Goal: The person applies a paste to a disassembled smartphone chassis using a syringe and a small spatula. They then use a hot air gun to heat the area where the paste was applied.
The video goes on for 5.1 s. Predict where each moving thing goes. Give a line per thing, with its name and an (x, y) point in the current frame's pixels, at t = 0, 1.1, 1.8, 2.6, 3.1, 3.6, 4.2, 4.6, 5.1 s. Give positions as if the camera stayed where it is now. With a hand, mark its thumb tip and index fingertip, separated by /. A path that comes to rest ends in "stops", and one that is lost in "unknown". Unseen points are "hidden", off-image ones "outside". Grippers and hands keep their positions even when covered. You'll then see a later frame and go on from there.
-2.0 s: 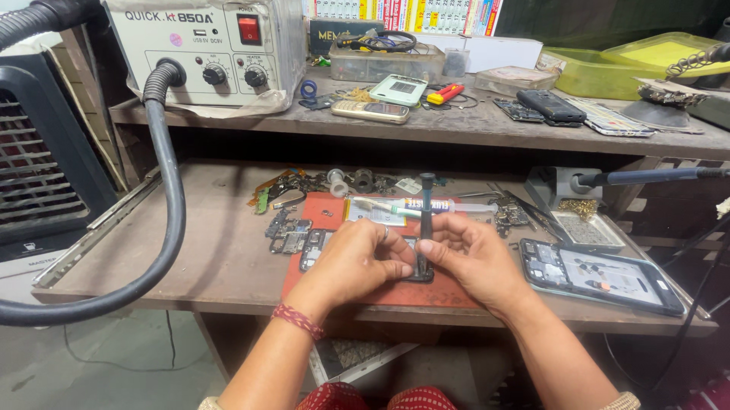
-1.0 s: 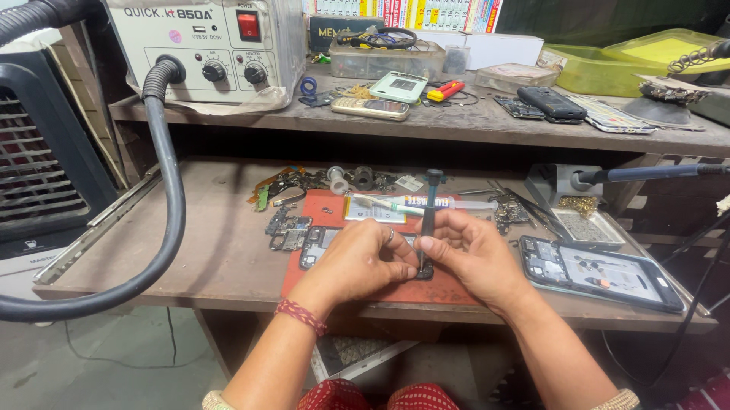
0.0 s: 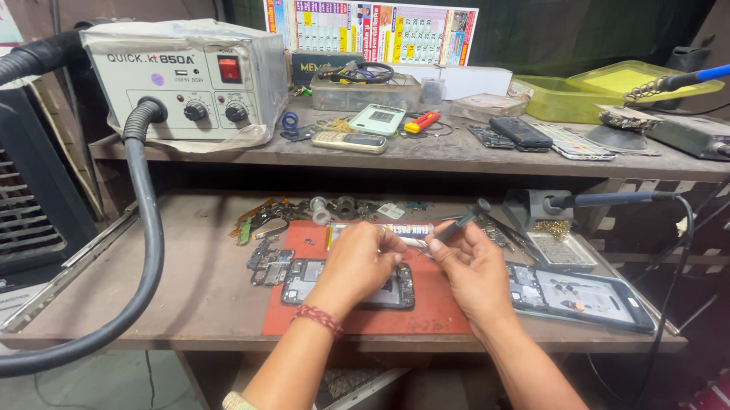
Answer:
left hand: (399, 260)/(400, 251) (396, 245)/(403, 243) (377, 261)/(379, 254) (380, 313)/(383, 247) (381, 311)/(392, 228) (380, 308)/(393, 229) (380, 309)/(389, 233) stops

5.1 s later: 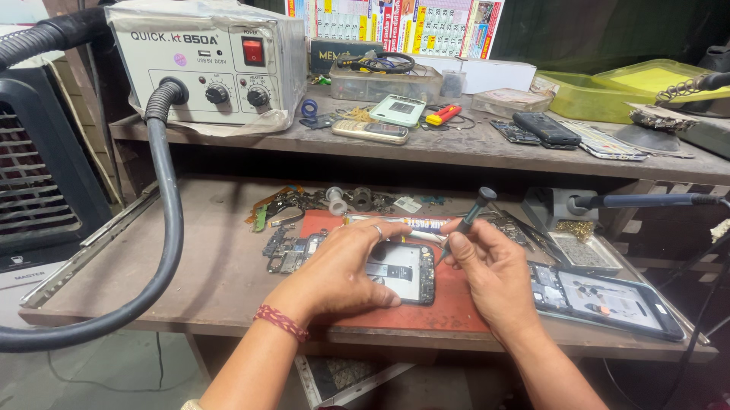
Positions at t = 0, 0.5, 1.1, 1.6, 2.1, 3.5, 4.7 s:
black and teal precision screwdriver: (464, 225) (465, 225) (457, 228) (441, 222) (418, 213) (380, 216) (363, 241)
black disassembled smartphone chassis: (371, 270) (369, 271) (367, 272) (367, 273) (367, 273) (378, 272) (390, 274)
left hand: (393, 306)/(405, 232) (393, 303)/(405, 234) (377, 261)/(379, 237) (353, 238)/(365, 230) (297, 201)/(338, 211) (315, 293)/(323, 241) (326, 300)/(343, 243)
right hand: (452, 238)/(443, 231) (454, 234)/(444, 230) (451, 236)/(439, 232) (432, 236)/(424, 232) (409, 222)/(403, 221) (372, 226)/(368, 225) (352, 257)/(351, 248)

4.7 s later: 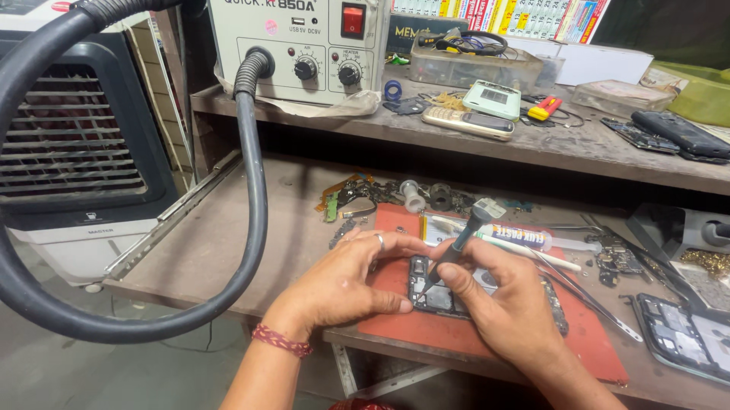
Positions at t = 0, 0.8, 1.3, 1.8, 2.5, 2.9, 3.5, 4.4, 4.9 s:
black and teal precision screwdriver: (453, 253) (448, 258) (440, 255) (438, 252) (429, 254) (432, 249) (428, 250) (430, 248) (434, 248)
left hand: (407, 316)/(429, 252) (406, 314)/(425, 253) (405, 306)/(422, 245) (431, 256)/(441, 224) (442, 261)/(441, 248) (447, 260)/(432, 248) (434, 267)/(437, 251) (438, 268)/(430, 252) (435, 258)/(445, 247)
right hand: (440, 270)/(435, 258) (436, 274)/(432, 260) (428, 279)/(424, 270) (429, 276)/(416, 262) (429, 281)/(412, 270) (424, 284)/(413, 269) (428, 282)/(417, 275) (423, 287)/(418, 274) (426, 280)/(417, 269)

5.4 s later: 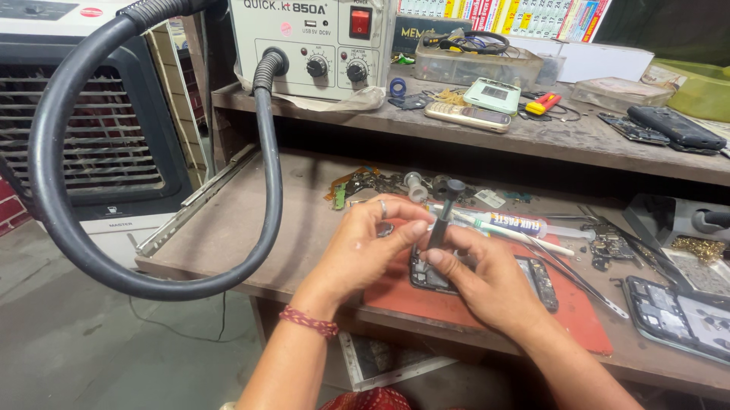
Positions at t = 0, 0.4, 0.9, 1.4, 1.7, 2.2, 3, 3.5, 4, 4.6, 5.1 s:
black and teal precision screwdriver: (438, 232) (441, 231) (439, 233) (440, 233) (442, 231) (440, 229) (449, 225) (463, 214) (538, 193) (544, 207) (541, 210)
left hand: (427, 226)/(431, 220) (399, 246)/(403, 242) (402, 254)/(405, 248) (406, 255)/(405, 249) (406, 257)/(406, 251) (405, 261)/(406, 255) (409, 263)/(409, 253) (425, 252)/(418, 242) (455, 232)/(453, 223) (489, 239)/(503, 240) (497, 238)/(511, 238)
right hand: (429, 255)/(419, 242) (425, 256)/(423, 244) (424, 259)/(421, 245) (426, 261)/(422, 247) (426, 260)/(425, 243) (426, 259)/(425, 243) (433, 250)/(433, 238) (439, 239)/(443, 223) (520, 217)/(523, 213) (533, 228)/(539, 216) (530, 230)/(537, 220)

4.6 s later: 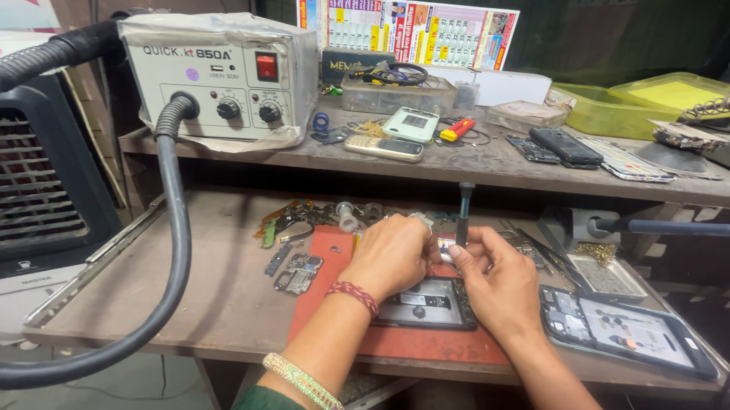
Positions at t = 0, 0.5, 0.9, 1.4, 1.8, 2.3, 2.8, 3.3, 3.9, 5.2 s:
black and teal precision screwdriver: (462, 228) (460, 230) (448, 234) (428, 245) (400, 231) (388, 245) (390, 247) (398, 247) (403, 242) (416, 234)
left hand: (417, 262)/(430, 262) (424, 261)/(437, 259) (377, 255)/(394, 251) (345, 287)/(353, 272) (349, 306)/(353, 267) (345, 329)/(363, 264) (342, 324)/(351, 255) (342, 326)/(351, 249) (348, 318)/(347, 247) (341, 326)/(343, 257)
right hand: (453, 249)/(459, 236) (452, 251)/(459, 240) (444, 256)/(452, 240) (428, 268)/(434, 245) (394, 249)/(408, 238) (379, 260)/(391, 251) (380, 261)/(394, 257) (385, 262)/(397, 255) (391, 254)/(399, 250) (401, 243)/(405, 239)

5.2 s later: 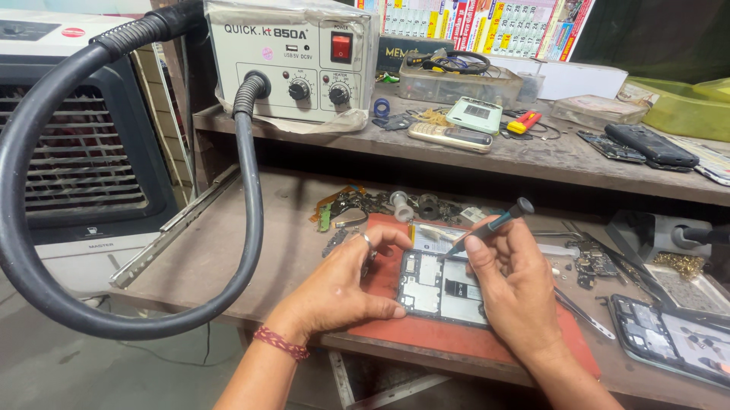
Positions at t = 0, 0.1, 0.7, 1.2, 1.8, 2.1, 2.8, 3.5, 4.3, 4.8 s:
black and teal precision screwdriver: (485, 231) (484, 231) (479, 233) (500, 224) (520, 241) (519, 244) (529, 238) (545, 233) (547, 235) (564, 233)
black disassembled smartphone chassis: (469, 292) (469, 291) (468, 293) (467, 296) (467, 299) (467, 301) (471, 299) (463, 290) (453, 295) (460, 295)
left hand: (401, 320)/(405, 249) (402, 320)/(406, 249) (402, 319)/(404, 249) (401, 314)/(404, 252) (403, 321)/(406, 260) (404, 322)/(412, 257) (457, 326)/(468, 263) (442, 321)/(456, 251) (466, 330)/(485, 267) (466, 328)/(494, 262)
right hand: (468, 240)/(471, 236) (468, 241)/(471, 237) (463, 244)/(470, 241) (484, 235)/(497, 239) (506, 251)/(518, 257) (507, 252)/(518, 258) (516, 247)/(521, 249) (532, 237)/(534, 240) (538, 239)/(538, 235) (557, 236)/(553, 228)

